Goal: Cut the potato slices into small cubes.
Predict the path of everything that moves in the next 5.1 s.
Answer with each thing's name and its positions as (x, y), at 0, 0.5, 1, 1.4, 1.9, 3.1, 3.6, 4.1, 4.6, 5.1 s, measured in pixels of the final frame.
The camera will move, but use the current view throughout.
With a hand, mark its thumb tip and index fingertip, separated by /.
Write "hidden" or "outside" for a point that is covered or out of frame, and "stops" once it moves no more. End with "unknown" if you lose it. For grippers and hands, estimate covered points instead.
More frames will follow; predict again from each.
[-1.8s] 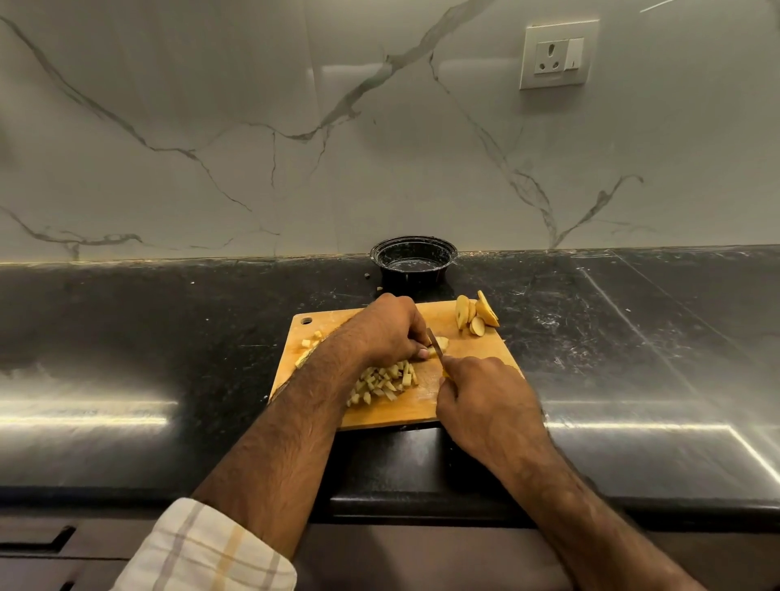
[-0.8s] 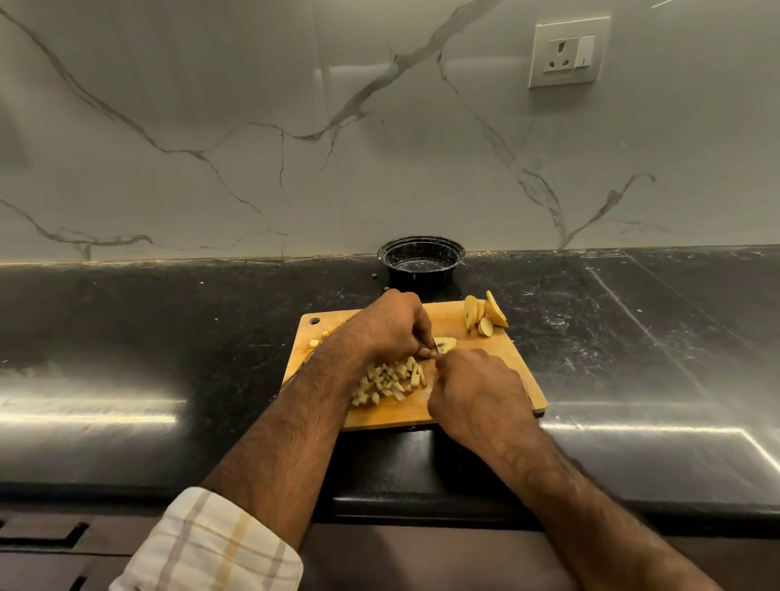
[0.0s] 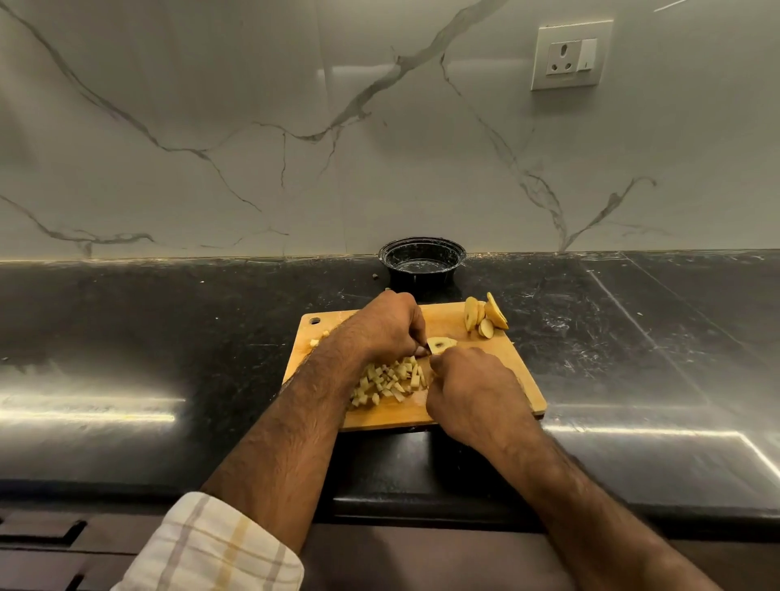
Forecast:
small knife with yellow handle: (430, 353) (478, 371) (474, 346) (463, 350) (455, 350) (448, 348) (455, 360) (440, 346) (452, 357) (435, 343)
left hand: (422, 348)/(425, 345) (421, 346)/(436, 326) (442, 343)/(446, 320) (432, 346)/(434, 320) (445, 345)/(440, 337) (438, 346)/(438, 339) (437, 347)/(437, 337) (435, 344)/(433, 340) (430, 343)/(429, 336) (431, 343)/(426, 340)
right hand: (431, 376)/(429, 360) (477, 373)/(476, 369) (478, 351)/(470, 342) (466, 359)/(463, 351) (455, 378)/(453, 363) (453, 374)/(451, 372) (459, 372)/(456, 366) (443, 368)/(442, 367) (454, 364)/(450, 357) (436, 367)/(437, 366)

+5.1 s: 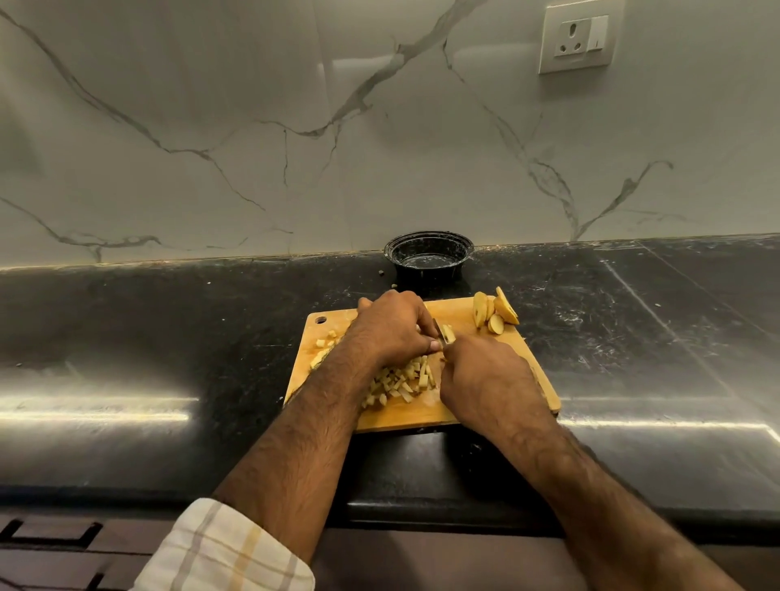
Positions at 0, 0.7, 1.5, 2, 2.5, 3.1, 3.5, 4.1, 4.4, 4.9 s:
small knife with yellow handle: (444, 341) (459, 346) (442, 363) (514, 336) (494, 341) (480, 340) (476, 344) (488, 351) (490, 349) (498, 351)
round potato slice: (479, 310) (479, 310) (479, 310) (481, 308) (454, 316) (463, 329) (463, 329) (462, 329) (464, 327) (466, 324)
round potato slice: (490, 307) (490, 307) (490, 307) (495, 308) (472, 310) (483, 311) stops
left hand: (439, 340)/(434, 338) (412, 290)/(402, 297) (407, 299)/(398, 302) (483, 307)/(474, 297) (440, 308)/(445, 290) (454, 305)/(461, 302) (377, 325)/(392, 331) (463, 332)/(453, 325) (462, 330)/(453, 328) (458, 329)/(466, 315)
right hand: (445, 367)/(446, 365) (460, 362)/(458, 356) (442, 364)/(434, 347) (511, 338)/(509, 335) (495, 342)/(494, 331) (487, 342)/(479, 331) (480, 348)/(475, 334) (494, 347)/(491, 344) (493, 345)/(493, 353) (500, 346)/(501, 351)

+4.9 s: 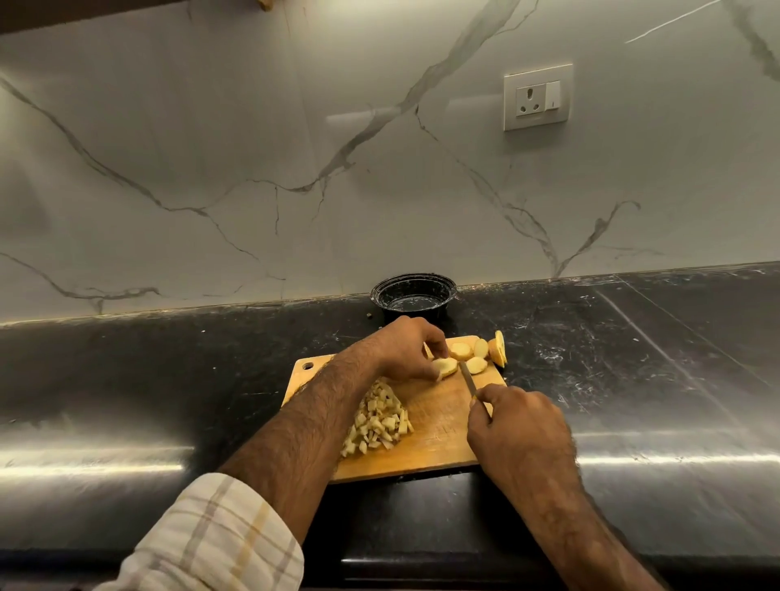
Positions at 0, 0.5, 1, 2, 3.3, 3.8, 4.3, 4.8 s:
small knife with yellow handle: (474, 394) (456, 398) (456, 398) (449, 390) (438, 398) (444, 416) (435, 402) (434, 409)
round potato slice: (445, 367) (436, 384) stops
left hand: (439, 371)/(447, 357) (430, 387)/(434, 371) (439, 384)/(441, 373) (435, 386)/(437, 378) (420, 386)/(431, 380) (419, 384)/(428, 380) stops
right hand: (475, 389)/(477, 393) (452, 400)/(459, 390) (456, 406)/(463, 416) (450, 404)/(456, 409) (440, 415)/(445, 427) (449, 446)/(449, 440) (436, 422)/(442, 423) (438, 436)/(439, 434)

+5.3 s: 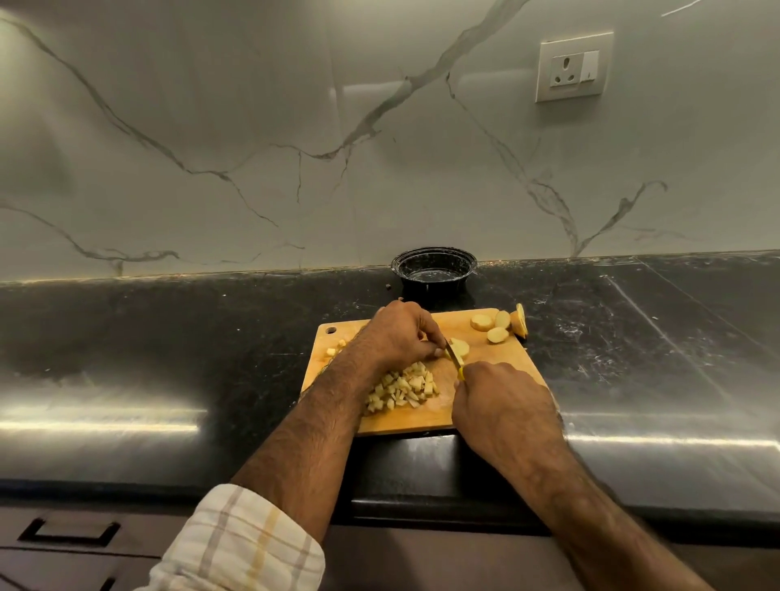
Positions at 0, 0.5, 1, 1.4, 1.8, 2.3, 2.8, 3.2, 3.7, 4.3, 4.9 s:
small knife with yellow handle: (459, 367) (459, 375) (487, 353) (484, 359) (480, 353) (497, 356) (503, 354) (491, 357) (484, 359) (483, 359) (478, 363)
round potato slice: (457, 349) (454, 349) (457, 347) (457, 348) (453, 345) (452, 341) (447, 335) stops
left hand: (442, 350)/(445, 346) (441, 350)/(442, 347) (458, 352)/(446, 346) (457, 351)/(448, 335) (438, 326)/(443, 314) (465, 347)/(448, 331) (454, 339)/(446, 322) (429, 330)/(430, 320) (437, 338)/(426, 339) (434, 331)/(413, 322) (426, 333)/(428, 336)
right hand: (460, 382)/(464, 386) (462, 390)/(467, 390) (486, 357)/(493, 364) (484, 363)/(486, 361) (484, 357)/(485, 339) (502, 355)/(504, 345) (507, 350)/(508, 343) (495, 353)/(493, 351) (485, 358)/(487, 353) (483, 356)/(486, 355) (480, 360)/(480, 361)

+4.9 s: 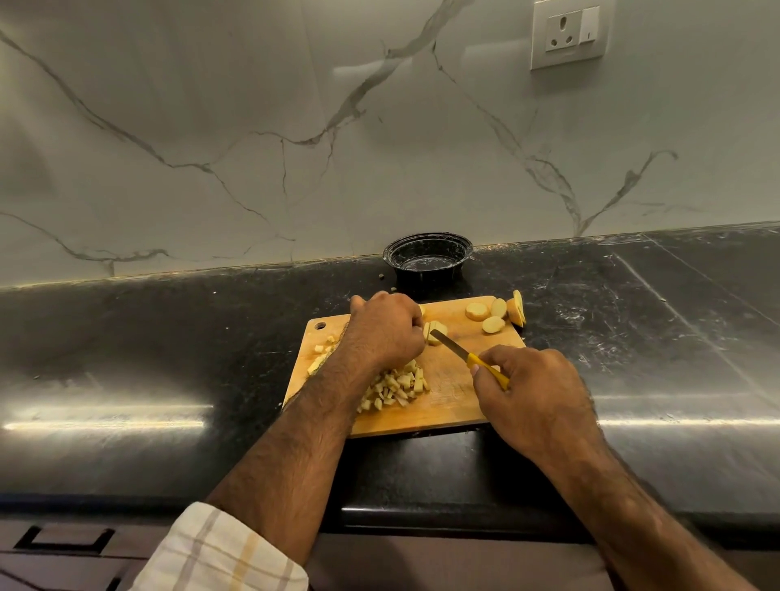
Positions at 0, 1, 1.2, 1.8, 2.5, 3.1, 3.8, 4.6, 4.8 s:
small knife with yellow handle: (470, 358) (492, 350) (485, 354) (470, 354) (473, 356) (464, 356) (472, 372) (454, 359) (467, 376)
left hand: (419, 326)/(421, 329) (442, 334)/(432, 318) (429, 338)/(427, 320) (439, 333)/(433, 315) (425, 344)/(428, 323) (444, 340)/(442, 337) (445, 340)/(443, 334) (439, 341)/(440, 337) (437, 341)/(437, 335)
right hand: (473, 356)/(474, 356) (491, 348)/(500, 349) (481, 356)/(494, 363) (470, 358)/(487, 378) (471, 362)/(480, 373) (461, 360)/(463, 339) (474, 382)/(470, 363) (459, 383)/(456, 375) (468, 386)/(464, 368)

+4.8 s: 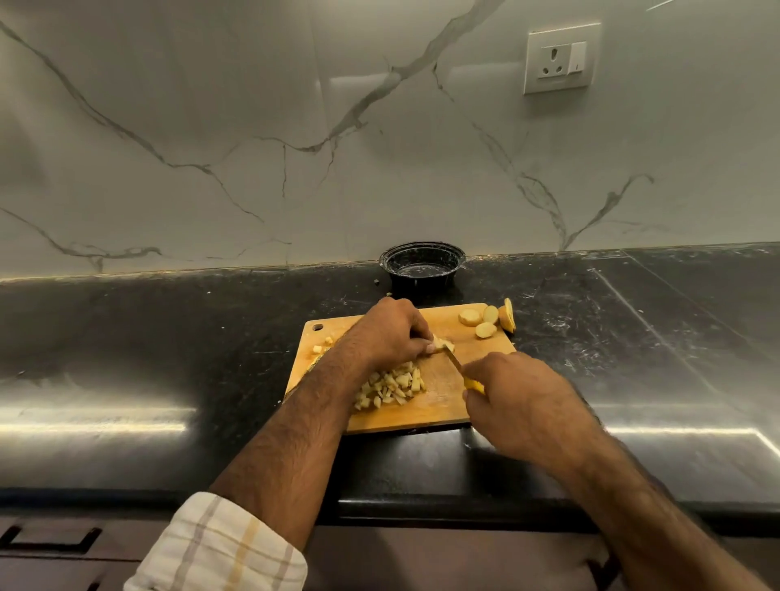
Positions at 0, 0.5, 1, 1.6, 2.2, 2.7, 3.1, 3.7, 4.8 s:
small knife with yellow handle: (463, 375) (438, 353) (459, 377) (432, 356) (447, 367) (430, 360) (460, 366) (439, 368) (460, 352)
round potato slice: (442, 345) (440, 345) (441, 346) (438, 344) (436, 347) (439, 346) (433, 346) (409, 354) hidden
left hand: (433, 344)/(433, 338) (428, 345)/(432, 343) (429, 346)/(430, 338) (423, 345)/(427, 343) (416, 344)/(421, 335) (420, 343)/(421, 342) (416, 338)/(419, 337) (400, 329)/(403, 327) (391, 316)/(408, 321)
right hand: (465, 385)/(461, 368) (440, 361)/(435, 351) (462, 385)/(456, 369) (431, 364)/(431, 358) (448, 370)/(444, 353) (433, 372)/(431, 359) (462, 372)/(457, 353) (446, 373)/(435, 349) (462, 356)/(471, 356)

